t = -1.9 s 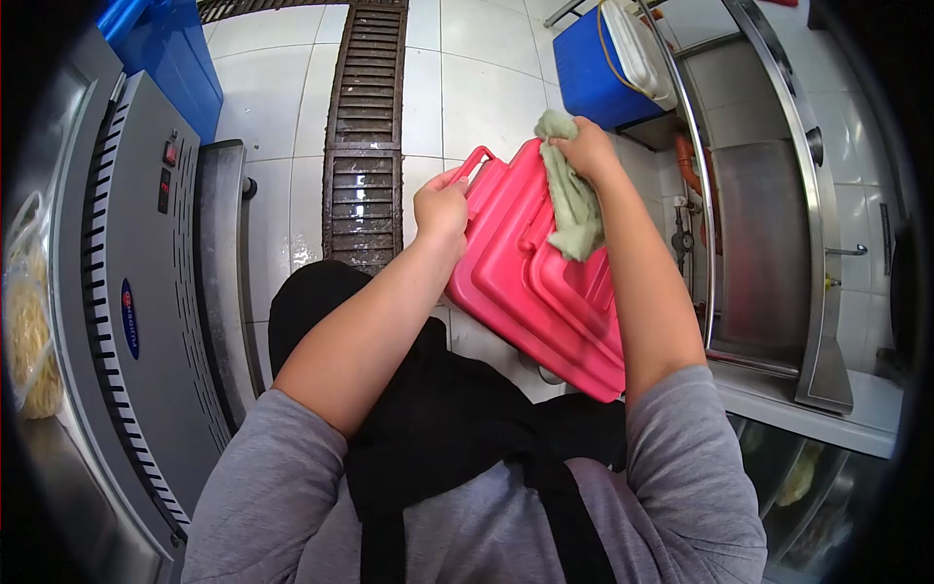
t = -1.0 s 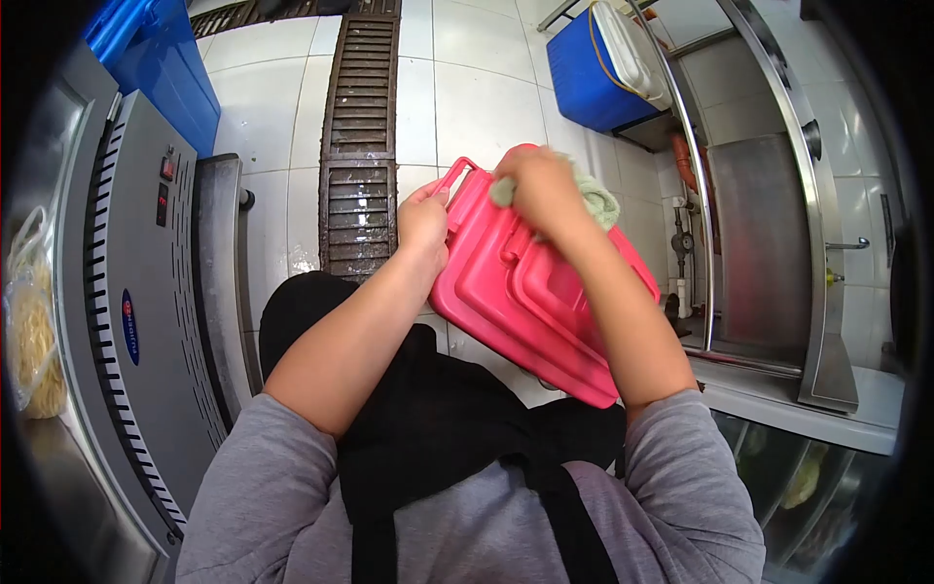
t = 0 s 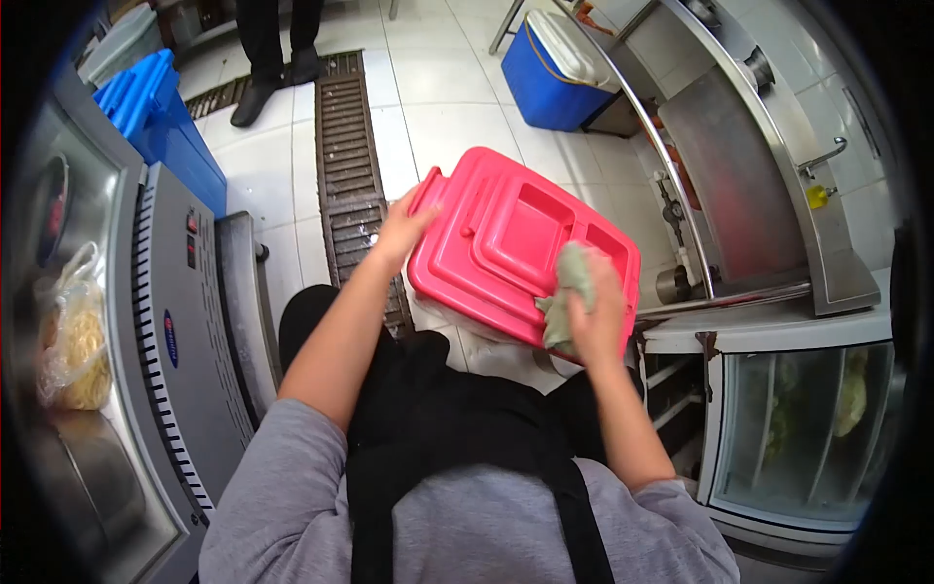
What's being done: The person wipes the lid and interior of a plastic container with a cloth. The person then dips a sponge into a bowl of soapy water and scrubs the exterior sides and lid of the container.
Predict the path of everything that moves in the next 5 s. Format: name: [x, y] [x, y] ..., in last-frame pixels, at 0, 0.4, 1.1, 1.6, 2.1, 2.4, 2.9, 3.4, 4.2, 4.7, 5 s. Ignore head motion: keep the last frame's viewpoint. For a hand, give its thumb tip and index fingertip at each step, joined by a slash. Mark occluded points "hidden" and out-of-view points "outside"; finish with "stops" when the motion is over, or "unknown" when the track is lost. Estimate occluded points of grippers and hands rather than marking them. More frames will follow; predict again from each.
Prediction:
plastic container with pink lid: [525, 251] [544, 261] [605, 295] [589, 277] [598, 269] [597, 266] [578, 255] [629, 283] [595, 242] [583, 220] [597, 242]
light green cloth: [568, 298] [546, 308] [635, 326] [619, 316] [615, 320] [640, 271] [628, 333] [603, 337] [556, 285] [533, 271] [592, 363]
left hand: [439, 199]/[435, 181] [439, 209]/[431, 180] [609, 332]/[634, 304] [569, 308]/[594, 282] [602, 319]/[618, 296] [600, 308]/[617, 291] [571, 294]/[592, 271] [660, 198]/[633, 163] [639, 101]/[606, 93] [622, 70]/[591, 71] [632, 73]/[596, 70]
right hand: [575, 289]/[587, 253] [464, 308]/[453, 290] [630, 341]/[629, 330] [604, 339]/[622, 312] [618, 329]/[617, 318] [640, 282]/[641, 270] [666, 308]/[665, 289] [570, 335]/[572, 327] [515, 290]/[510, 273] [513, 292]/[507, 271] [617, 342]/[614, 326]

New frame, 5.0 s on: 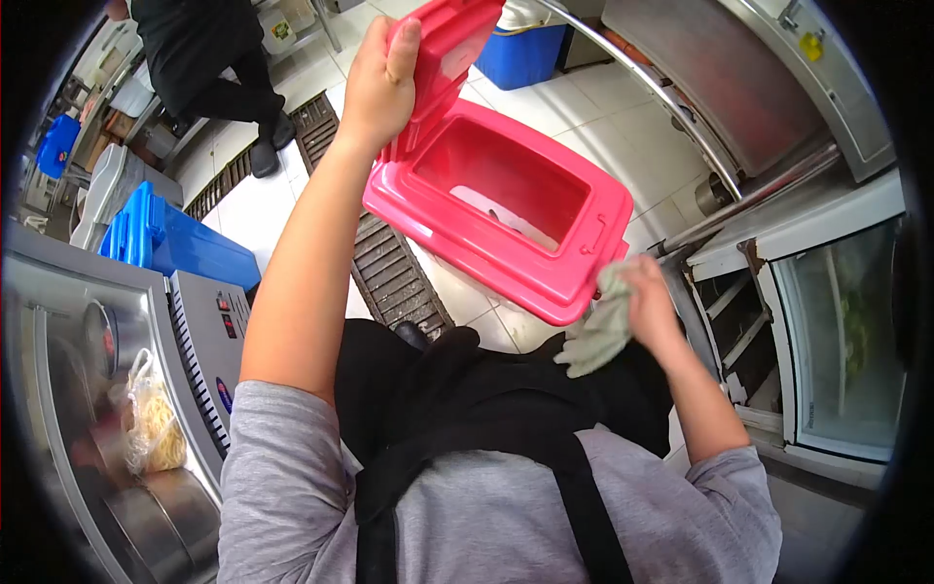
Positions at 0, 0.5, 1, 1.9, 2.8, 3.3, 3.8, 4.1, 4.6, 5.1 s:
plastic container with pink lid: [501, 201] [493, 198] [496, 200] [490, 201] [489, 192] [481, 193] [479, 191] [481, 183] stops
light green cloth: [600, 321] [543, 157] [583, 309] [592, 310] [579, 328] [621, 350] [604, 361] [607, 328] [524, 305] [490, 318]
blue-grey scouring sponge: hidden hidden hidden hidden hidden hidden hidden [728, 532] [720, 501] [713, 480]
left hand: [419, 20]/[407, 37] [448, 32]/[432, 51] [577, 268]/[566, 213] [595, 239]/[575, 203] [592, 242]/[574, 186] [558, 244]/[569, 192] [531, 289]/[538, 248] [597, 328]/[601, 315] [519, 261]/[522, 259] [494, 303]/[493, 266]
right hand: [623, 290]/[614, 273] [556, 153]/[541, 153] [594, 323]/[584, 299] [621, 264]/[625, 255] [589, 328]/[587, 309] [634, 335]/[623, 327] [614, 343]/[600, 336] [608, 369]/[620, 327] [700, 502]/[708, 502] [710, 477]/[714, 476]

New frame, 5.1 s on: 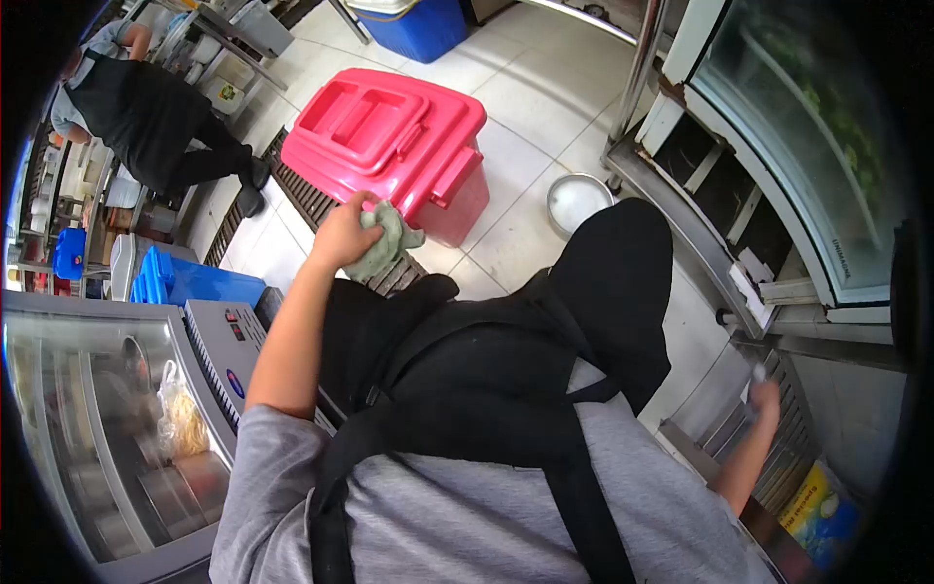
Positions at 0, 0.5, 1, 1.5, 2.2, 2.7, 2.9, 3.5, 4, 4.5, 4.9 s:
plastic container with pink lid: [388, 149] [387, 151] [391, 133] [393, 132] [393, 129] [393, 128] [393, 129] [392, 131] [393, 131] [392, 128] [383, 131]
light green cloth: [384, 242] [368, 231] [392, 196] [395, 196] stops
blue-grey scouring sponge: [756, 384] [489, 161] [464, 125] [485, 104] [496, 104] [501, 101] [488, 134] [483, 144] [498, 86] [546, 72] [459, 89]
left hand: [379, 227]/[373, 198] [374, 228]/[387, 145] [419, 153]/[382, 122] [422, 150]/[385, 121] [425, 150]/[388, 124] [425, 148]/[389, 122] [425, 148]/[388, 123] [425, 147]/[388, 123] [425, 147]/[389, 122] [424, 146]/[384, 120] [424, 145]/[376, 112]
right hand: [753, 382]/[760, 380] [494, 150]/[510, 155] [479, 143]/[487, 136] [487, 129]/[493, 125] [486, 124]/[493, 120] [485, 123]/[489, 115] [480, 146]/[484, 137] [476, 148]/[481, 141] [490, 106]/[493, 99] [522, 112]/[524, 111] [476, 104]/[490, 94]

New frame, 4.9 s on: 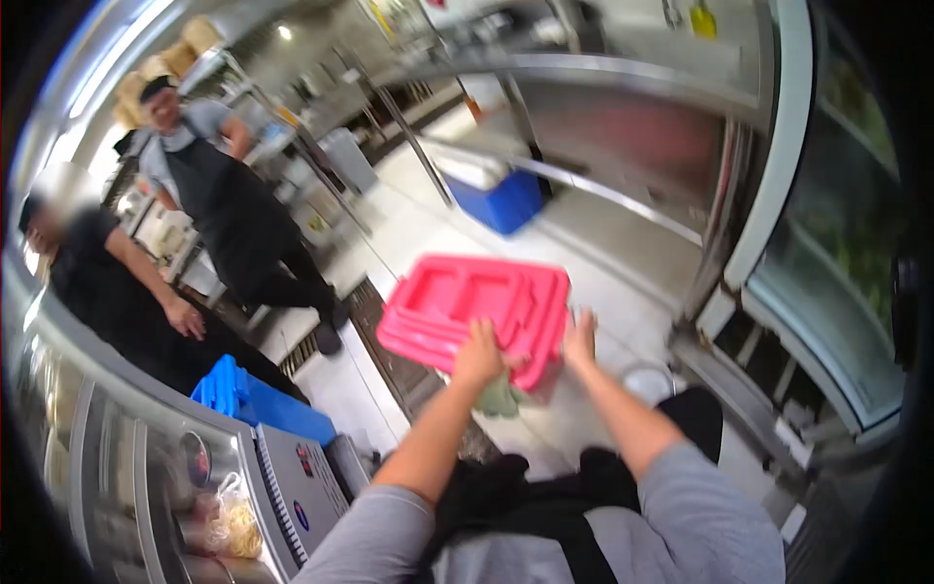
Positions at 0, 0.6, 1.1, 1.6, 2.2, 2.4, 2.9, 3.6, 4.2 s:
plastic container with pink lid: [476, 318] [467, 330] [472, 317] [478, 315] [483, 309] stops
blue-grey scouring sponge: [571, 327] [609, 358] [562, 352] [561, 353] [563, 356] [571, 338] [576, 320] [574, 316] [567, 305]
left hand: [525, 355]/[482, 315] [512, 365]/[486, 317] [513, 372]/[488, 326] [514, 370]/[489, 325] [523, 363]/[489, 324] [528, 351]/[491, 318] stops
right hand: [568, 312]/[579, 300] [616, 333]/[624, 328] [560, 363]/[556, 343] [560, 356]/[565, 338] [567, 344]/[576, 333] [570, 328]/[580, 321] [571, 298]/[563, 298] [576, 294]/[583, 294] [574, 310]/[563, 299]

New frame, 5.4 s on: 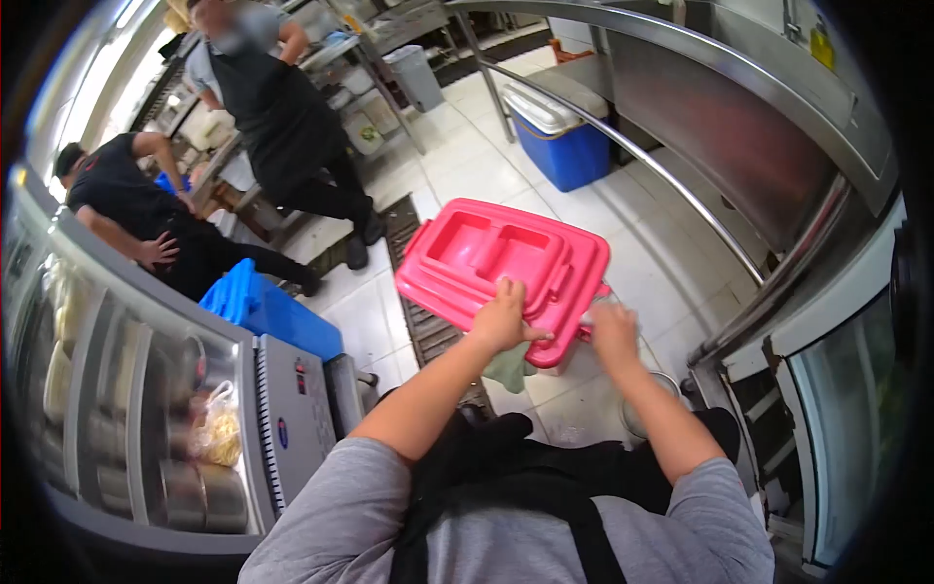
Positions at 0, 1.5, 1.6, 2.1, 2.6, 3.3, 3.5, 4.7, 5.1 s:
light green cloth: [509, 366] [511, 365] [512, 366] [518, 369] [553, 401] [581, 391] [622, 359] [411, 281] [554, 332]
blue-grey scouring sponge: [591, 315] [605, 313] [584, 366] [584, 345] [583, 422] [626, 382] [656, 351] [673, 402] [641, 392]
left hand: [545, 335]/[515, 280] [549, 331]/[521, 285] [548, 330]/[522, 283] [550, 331]/[525, 279] [538, 362]/[548, 367] [581, 356]/[582, 352] [621, 349]/[615, 327] [408, 275]/[395, 263] [565, 359]/[574, 339]
right hand: [593, 317]/[590, 310] [609, 308]/[615, 301] [580, 357]/[580, 349] [585, 332]/[600, 333] [574, 392]/[568, 388] [632, 358]/[636, 357] [664, 332]/[664, 331] [676, 374]/[681, 370] [644, 369]/[647, 365]

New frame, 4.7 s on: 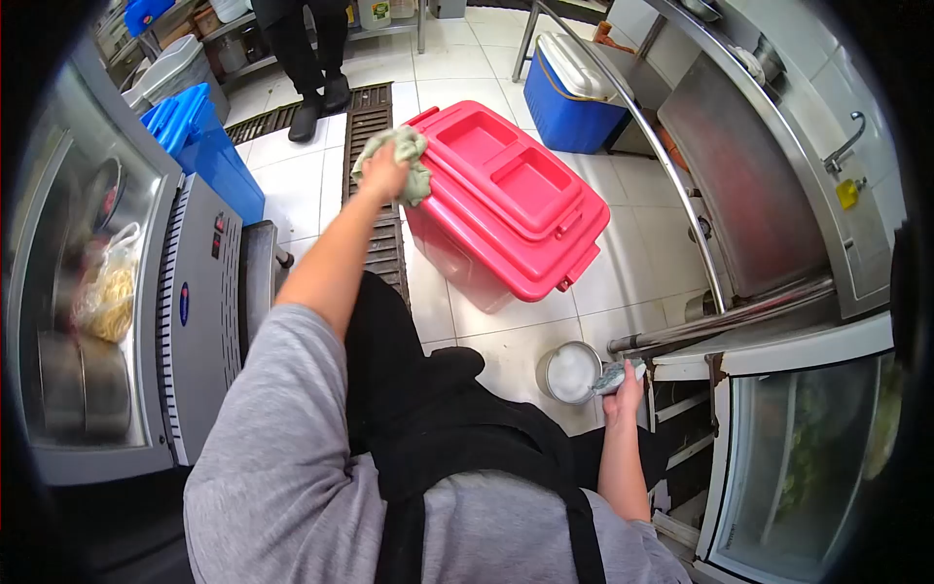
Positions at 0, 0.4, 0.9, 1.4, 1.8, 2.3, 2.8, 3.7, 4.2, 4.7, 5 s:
light green cloth: [400, 161] [557, 271] [407, 123] [534, 121] [599, 189] [604, 218] [381, 201] [420, 221] [502, 231] [523, 270] [471, 220]
blue-grey scouring sponge: [616, 378] [604, 358] [619, 369] [594, 344] [592, 334] [595, 334] [596, 342] [575, 324] [601, 330] [592, 328] [571, 342]
left hand: [401, 153]/[390, 135] [559, 302]/[575, 285] [390, 115]/[386, 101] [559, 140]/[546, 135] [589, 183]/[605, 180] [598, 250]/[608, 243] [387, 203]/[385, 189] [424, 215]/[429, 202] [520, 250]/[513, 218] [518, 286]/[527, 257] [455, 223]/[475, 205]
right hand: [628, 354]/[629, 352] [616, 338]/[616, 336] [631, 352]/[631, 349] [601, 328]/[602, 326] [599, 317]/[599, 316] [601, 316]/[603, 315] [607, 321]/[605, 318] [593, 295]/[566, 289] [623, 309]/[607, 305] [611, 307]/[599, 305] [581, 316]/[567, 304]

